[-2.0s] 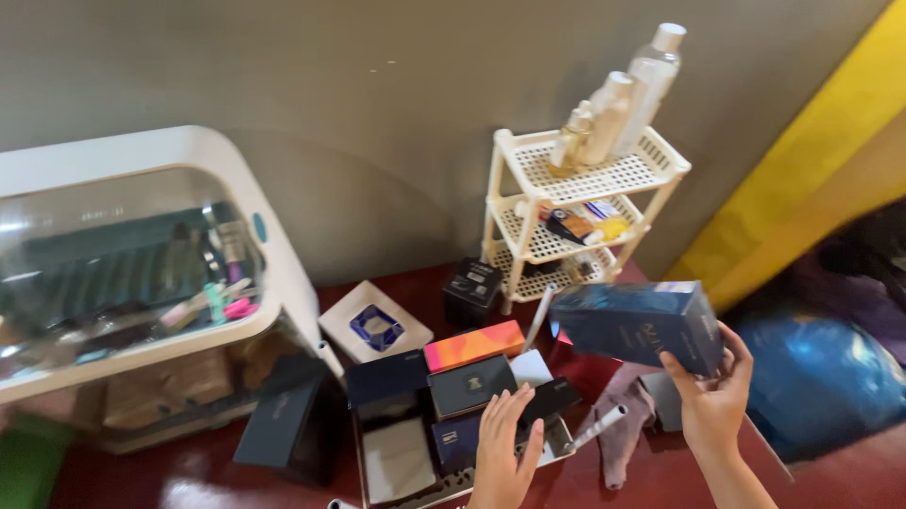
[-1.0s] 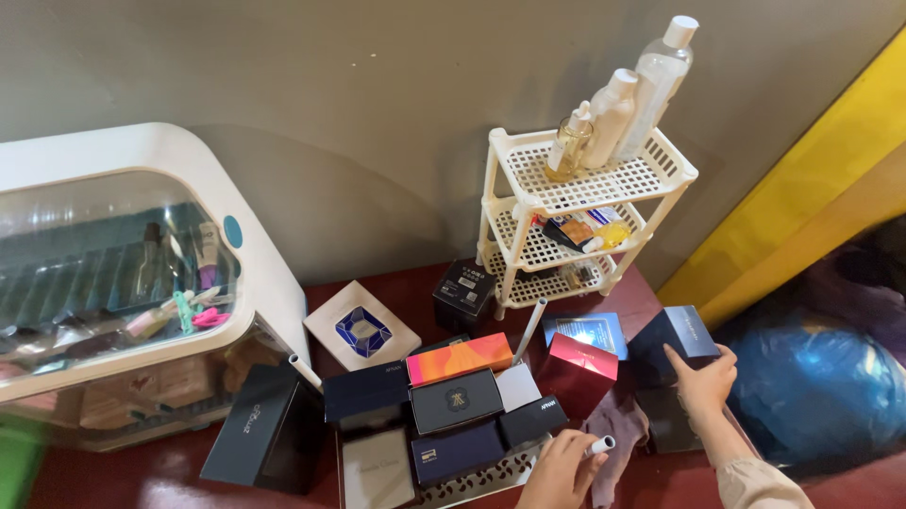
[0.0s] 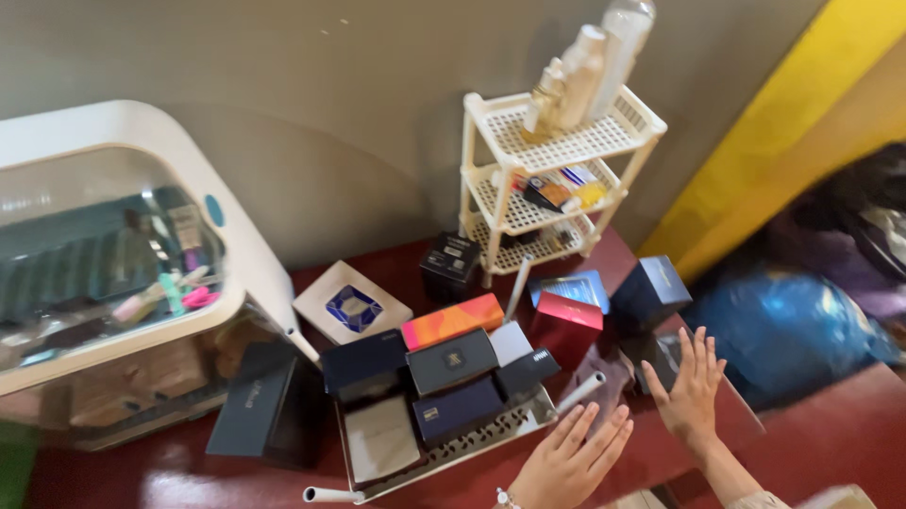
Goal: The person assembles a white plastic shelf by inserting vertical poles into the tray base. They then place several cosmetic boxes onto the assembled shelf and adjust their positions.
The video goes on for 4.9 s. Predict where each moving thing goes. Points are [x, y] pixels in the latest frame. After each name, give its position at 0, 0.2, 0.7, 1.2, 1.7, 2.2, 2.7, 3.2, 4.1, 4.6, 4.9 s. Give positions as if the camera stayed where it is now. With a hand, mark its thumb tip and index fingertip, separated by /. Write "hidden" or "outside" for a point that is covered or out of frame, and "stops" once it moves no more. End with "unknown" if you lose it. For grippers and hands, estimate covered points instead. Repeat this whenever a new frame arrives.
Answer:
white tray with pinwheel cutouts: [847, 500] [847, 500] [847, 500] [847, 500] [847, 500] outside outside outside [528, 352] [441, 354] [447, 347]
left hand: [600, 457]/[622, 420] [615, 457]/[638, 420] [699, 469]/[719, 427] [790, 480]/[825, 453] [788, 493]/[813, 466] outside/[741, 486] [804, 458]/[810, 441] [754, 393]/[748, 374] [330, 391]/[322, 350] [285, 412]/[275, 382] [295, 403]/[283, 371]
right hand: [645, 368]/[686, 330] [669, 405]/[713, 369] [765, 469]/[818, 443] outside outside outside outside outside [679, 299]/[669, 267] [576, 275]/[567, 258] [588, 271]/[580, 252]

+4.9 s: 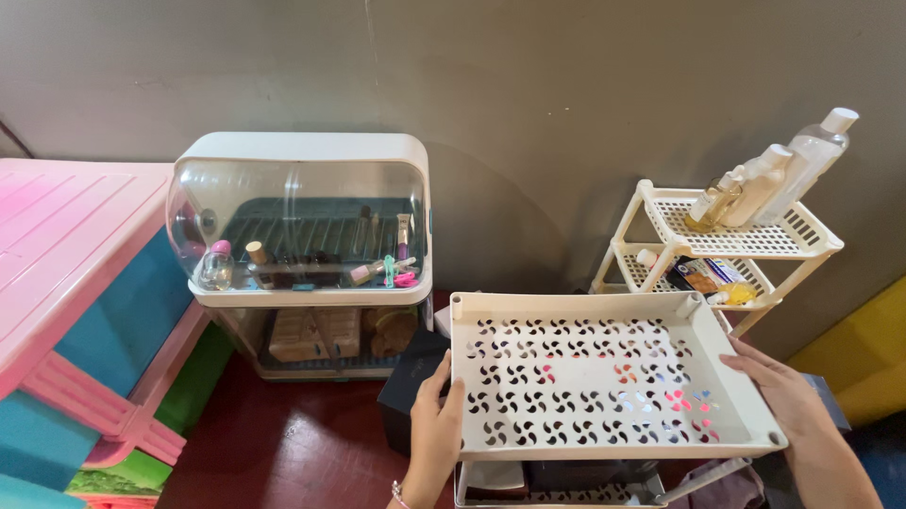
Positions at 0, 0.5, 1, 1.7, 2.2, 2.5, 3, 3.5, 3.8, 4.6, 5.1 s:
white tray with pinwheel cutouts: [600, 376] [602, 385] [602, 386] [590, 390] [588, 385] [588, 382] [595, 388] [578, 388] [591, 386] [598, 383] [598, 383]
left hand: [458, 383]/[449, 357] [468, 391]/[460, 367] [470, 391]/[459, 365] [781, 455]/[786, 422] [787, 421]/[792, 382] [778, 407]/[762, 359] [652, 324]/[644, 326] [636, 332]/[640, 328] [635, 333]/[638, 331] [621, 359]/[607, 312] [548, 348]/[529, 306]
right hand: [732, 362]/[724, 344] [730, 371]/[718, 355] [724, 375]/[716, 359] [695, 439]/[680, 422] [675, 444]/[666, 418] [700, 431]/[693, 407] [656, 362]/[648, 339] [651, 366]/[638, 350] [681, 296]/[662, 285] [671, 382]/[674, 340] [682, 409]/[677, 357]

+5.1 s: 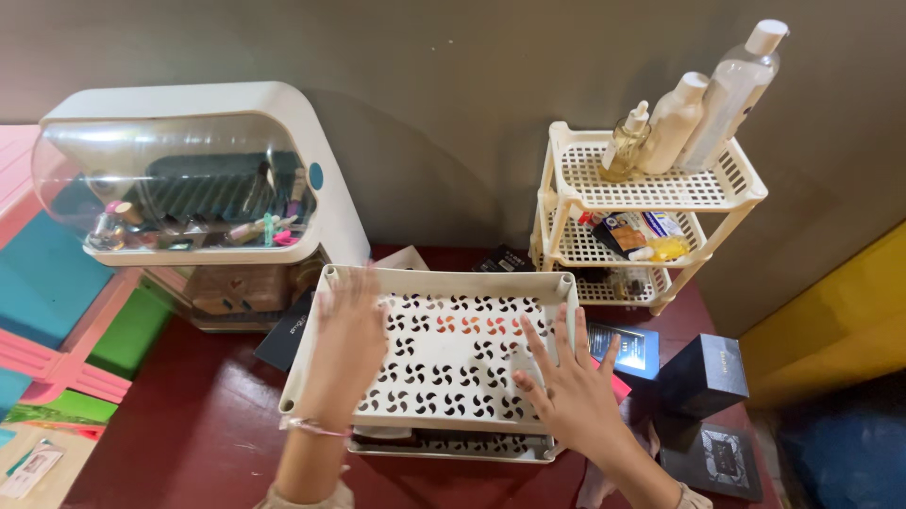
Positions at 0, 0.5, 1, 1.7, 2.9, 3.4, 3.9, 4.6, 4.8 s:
left hand: [383, 311]/[367, 269] [302, 333]/[292, 309] [356, 336]/[337, 297] [340, 336]/[317, 289] [347, 331]/[342, 292] [354, 338]/[348, 296] [359, 329]/[351, 294] [329, 332]/[345, 290] [328, 334]/[349, 293]
right hand: [519, 373]/[526, 319] [466, 371]/[477, 307] [252, 401]/[281, 322] [309, 318]/[338, 271] [307, 244]/[325, 238] [339, 259]/[347, 290] [302, 294]/[316, 265] [431, 369]/[438, 336] [591, 301]/[650, 269]

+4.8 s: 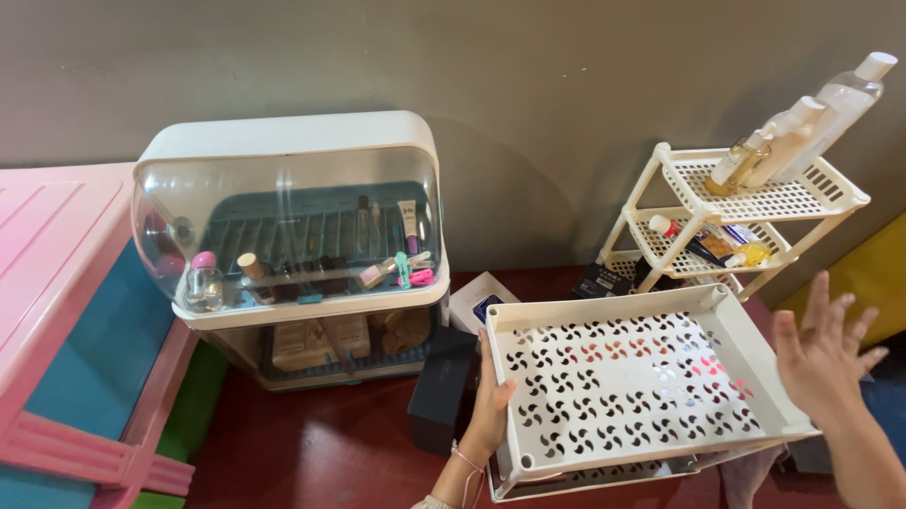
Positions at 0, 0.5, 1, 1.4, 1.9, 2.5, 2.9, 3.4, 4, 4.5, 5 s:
white tray with pinwheel cutouts: [634, 379] [635, 384] [653, 383] stops
red perfume box: hidden hidden [732, 399] [717, 396] outside [690, 325] [636, 278] [553, 312] [572, 323] [574, 327] [591, 334]
large black box with script logo: [443, 389] [443, 389] [443, 389] [443, 389] [443, 389] [443, 389] [443, 389] [443, 389] [443, 389] [422, 387] [421, 357]
left hand: [511, 380]/[486, 332] [505, 380]/[489, 342] [542, 427]/[517, 393] [587, 458]/[546, 428] [697, 447]/[695, 417] [723, 398]/[738, 343] [688, 388]/[672, 327] [566, 344]/[524, 277] [477, 438]/[406, 388] [429, 425]/[370, 398] [403, 388]/[321, 342]
right hand: [779, 317]/[824, 282] [838, 334]/[782, 320] [830, 440]/[863, 416] [730, 424]/[752, 371] outside [800, 379]/[797, 313] [680, 323]/[684, 273] [591, 327]/[576, 276] [607, 346]/[592, 298] [612, 352]/[593, 306] [646, 361]/[612, 314]

